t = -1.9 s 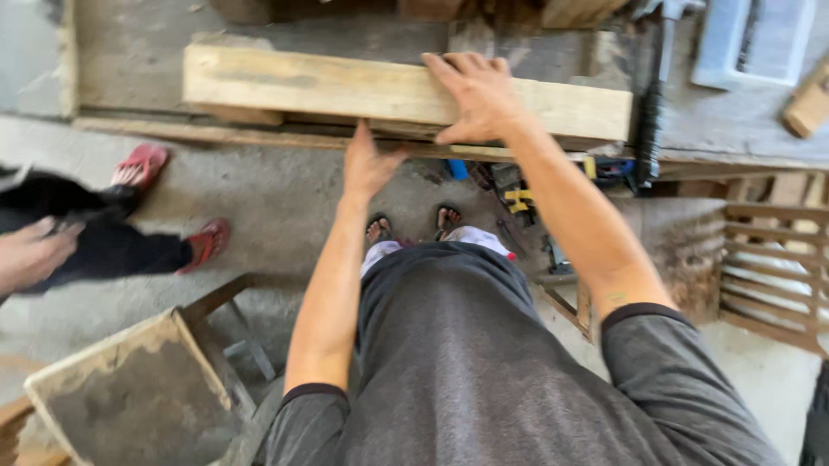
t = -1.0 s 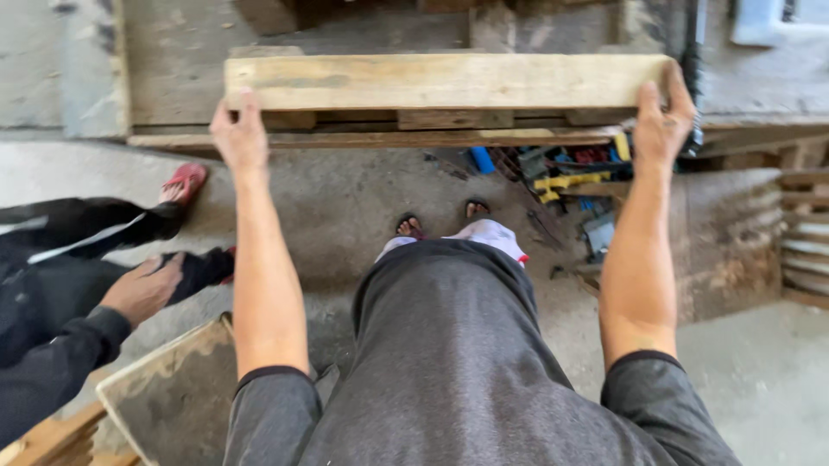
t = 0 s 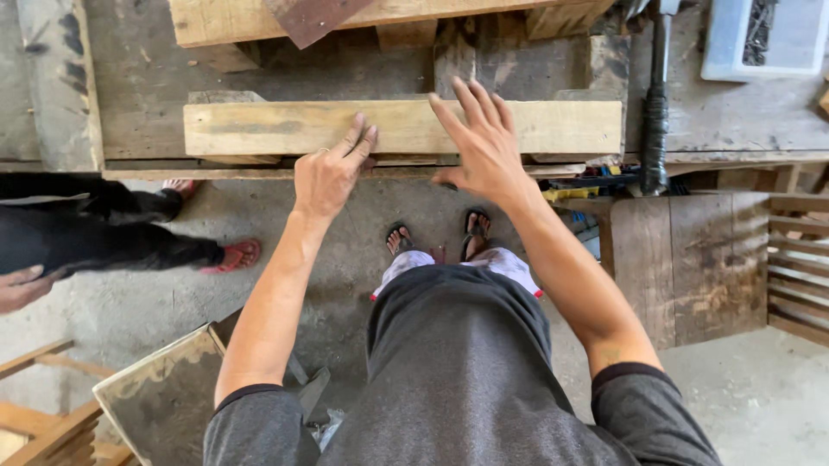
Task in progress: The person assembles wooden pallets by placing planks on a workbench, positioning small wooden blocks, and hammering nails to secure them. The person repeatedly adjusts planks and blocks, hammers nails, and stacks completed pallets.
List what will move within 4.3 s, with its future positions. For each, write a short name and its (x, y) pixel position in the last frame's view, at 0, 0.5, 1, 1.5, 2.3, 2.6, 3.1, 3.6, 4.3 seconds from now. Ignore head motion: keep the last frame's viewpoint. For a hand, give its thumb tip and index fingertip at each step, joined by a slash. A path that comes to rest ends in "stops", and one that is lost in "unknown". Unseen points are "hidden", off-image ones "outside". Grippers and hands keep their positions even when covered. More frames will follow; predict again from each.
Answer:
long pale wooden plank: (403, 128) (407, 128) (407, 132) (409, 144) (402, 188) (407, 178) (412, 167) (413, 155) (409, 138)
weathered gray wooden block: (412, 159) (412, 159) (398, 161) (399, 150) (399, 130) (404, 124) (413, 118) (400, 90) (417, 104)
left hand: (369, 159)/(375, 130) (376, 156)/(374, 121) (365, 183)/(346, 97) (369, 186)/(351, 107) (361, 178)/(359, 149) (371, 206)/(364, 137) (380, 198)/(364, 132) (383, 188)/(364, 121) (380, 177)/(366, 104)
right hand: (443, 176)/(446, 105) (435, 172)/(428, 89) (436, 176)/(431, 90) (433, 183)/(436, 89) (432, 203)/(450, 134) (442, 138)/(432, 111) (392, 96)/(384, 85) (416, 79)/(411, 40) (438, 107)/(430, 85)

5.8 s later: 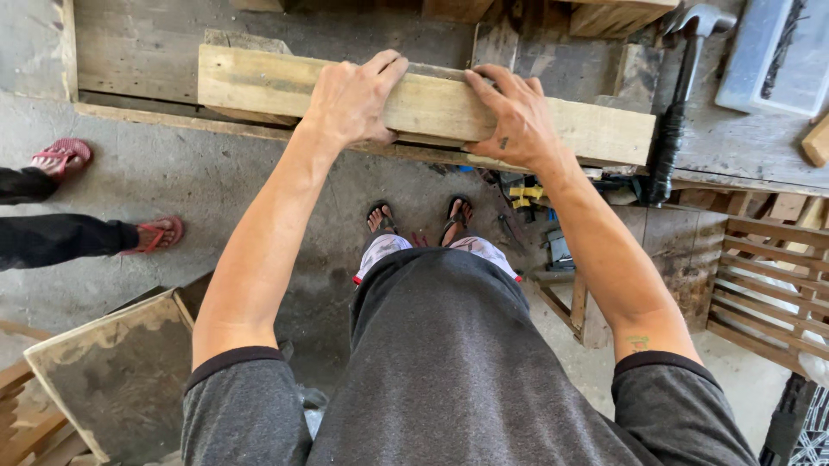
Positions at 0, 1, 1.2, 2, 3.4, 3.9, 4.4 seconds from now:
long pale wooden plank: (427, 106) (421, 109) (422, 108) (383, 103) (414, 102) stops
claw hammer with black grip: (677, 104) (677, 104) (677, 104) (677, 104) (608, 235) (559, 118) (580, 113)
left hand: (387, 142)/(399, 62) (378, 149)/(379, 62) (375, 144)/(380, 60) (326, 141)/(323, 44) (467, 53)/(460, 46) (464, 53)/(457, 47) (459, 53)/(458, 50)
right hand: (474, 154)/(471, 73) (479, 153)/(472, 79) (482, 150)/(471, 77) (450, 217)/(465, 153) (571, 233)/(582, 221) (539, 104)/(536, 64) (571, 111)/(584, 62)

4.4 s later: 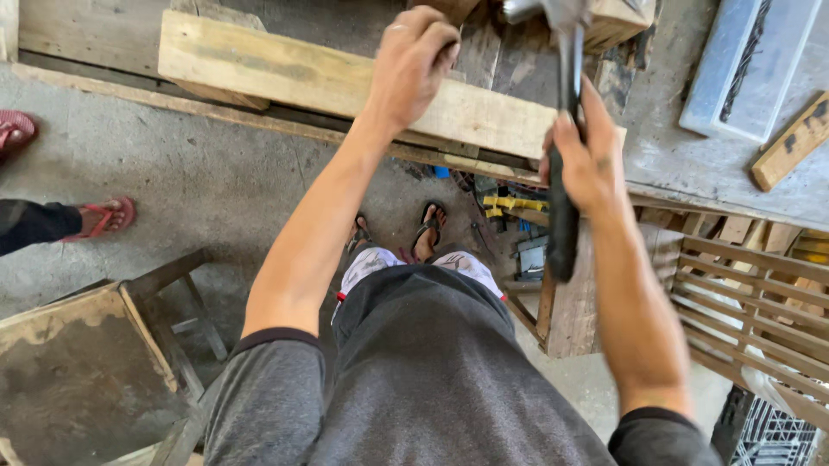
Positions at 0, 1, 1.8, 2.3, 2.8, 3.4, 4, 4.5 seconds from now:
claw hammer with black grip: (566, 123) (525, 226) (529, 226) (529, 210) (549, 210) (515, 186) (713, 274) (765, 344)
small bunch of dark nails: (447, 52) (389, 87) (431, 109) (437, 111) (441, 117) (440, 119) hidden hidden
left hand: (450, 52)/(449, 49) (386, 101)/(395, 93) (446, 114)/(447, 105) (449, 113)/(449, 109) (449, 117)/(450, 110) (446, 124)/(448, 115) (402, 63)/(395, 59) (406, 62)/(400, 55)
right hand: (558, 120)/(573, 72) (510, 231)/(531, 193) (518, 229)/(539, 190) (516, 229)/(547, 179) (530, 233)/(572, 188) (507, 216)/(532, 166) (595, 245)/(631, 215) (702, 317)/(691, 270)

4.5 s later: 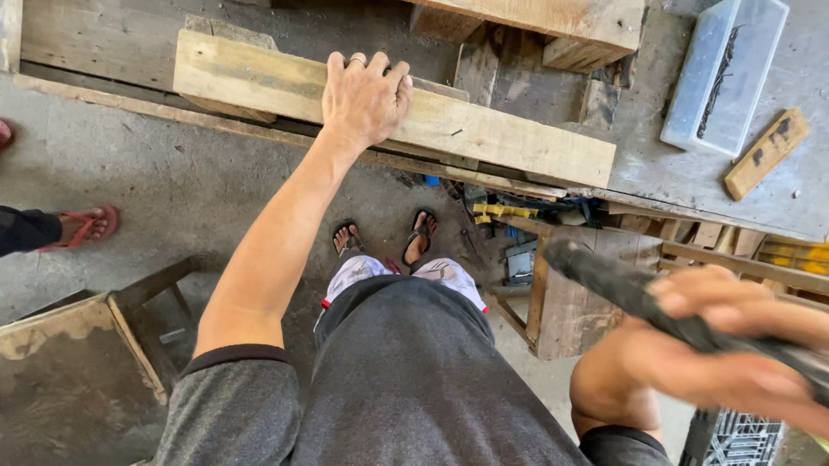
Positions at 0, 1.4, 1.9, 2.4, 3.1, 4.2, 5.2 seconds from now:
claw hammer with black grip: (738, 339) (729, 304) (754, 315) (498, 197) (572, 85) (563, 98) (565, 97)
small bunch of dark nails: hidden hidden hidden hidden hidden (496, 133) (408, 226)
left hand: (406, 80)/(399, 73) (411, 74)/(405, 71) (412, 72)/(404, 68) (402, 71)/(399, 58) (343, 72)/(338, 52) (508, 140)/(493, 102) (413, 221)/(401, 209)
right hand: (684, 317)/(673, 276) (629, 281)/(651, 277) (614, 265)/(711, 236) (497, 206)/(518, 161) (524, 100)/(540, 53) (588, 66)/(579, 65) (528, 115)/(560, 52)

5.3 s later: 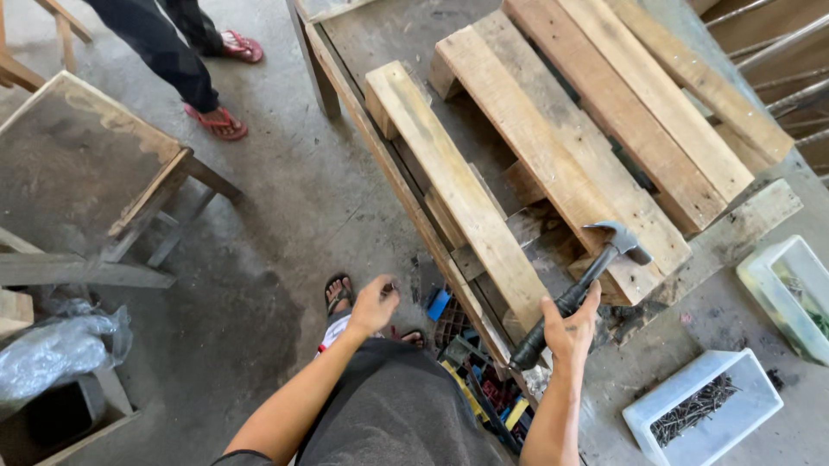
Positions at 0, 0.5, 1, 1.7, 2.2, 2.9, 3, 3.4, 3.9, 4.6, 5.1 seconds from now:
claw hammer with black grip: (573, 298) (574, 296) (596, 278) (424, 285) (420, 277) (413, 279) (424, 269) (442, 322) (501, 293) (511, 310) (537, 222)
small bunch of dark nails: (387, 290) (419, 203) hidden hidden hidden hidden hidden (434, 120) (472, 161) (466, 178) (474, 186)
left hand: (398, 291)/(397, 276) (428, 207)/(427, 195) (439, 209)/(481, 164) (423, 206)/(475, 183) (422, 208)/(473, 183) (421, 205)/(473, 181) (421, 205)/(473, 181) (437, 152)/(454, 130) (480, 172)/(487, 162) (475, 183)/(480, 178) (479, 180)/(484, 180)
right hand: (545, 299)/(597, 281) (554, 295)/(600, 285) (580, 270)/(620, 266) (417, 304)/(432, 274) (411, 290)/(424, 266) (403, 289)/(415, 260) (408, 284)/(421, 258) (429, 336)/(439, 313) (498, 287)/(512, 276) (517, 313)/(524, 300) (534, 257)/(578, 221)

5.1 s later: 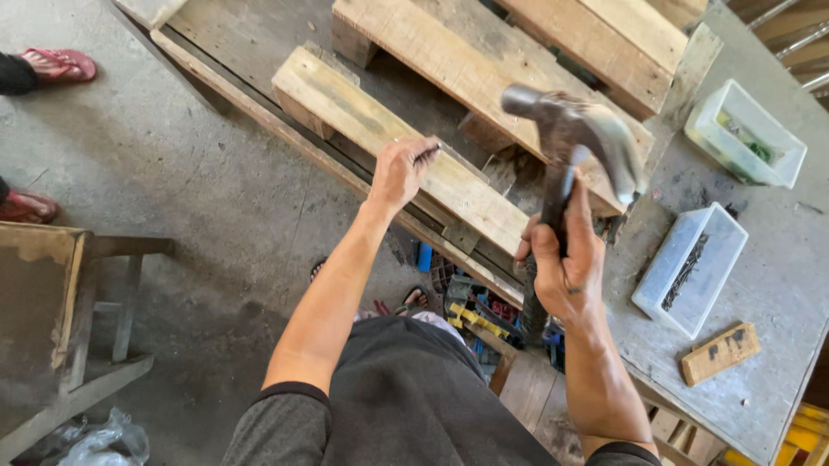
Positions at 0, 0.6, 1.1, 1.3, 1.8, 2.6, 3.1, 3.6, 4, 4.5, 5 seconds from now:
claw hammer with black grip: (553, 214) (501, 212) (651, 250) (516, 224) (499, 250) (664, 375) (656, 388) (655, 305) (524, 238) (515, 223) (556, 274)
left hand: (431, 145)/(435, 142) (438, 155)/(441, 147) (406, 113)/(396, 118) (412, 109)/(399, 118) (414, 120)/(402, 126) (411, 123)/(399, 119) (411, 125)/(402, 118) (412, 126)/(403, 112) (413, 126)/(405, 105) (405, 123)/(400, 98) (379, 113)/(381, 88)
right hand: (537, 226)/(569, 174) (494, 212)/(509, 158) (590, 259)/(619, 224) (511, 226)/(533, 178) (498, 248)/(529, 210) (670, 410)/(675, 366) (661, 388)/(776, 409) (580, 286)/(599, 266) (510, 237)/(546, 201) (484, 228)/(517, 186) (541, 278)/(573, 257)

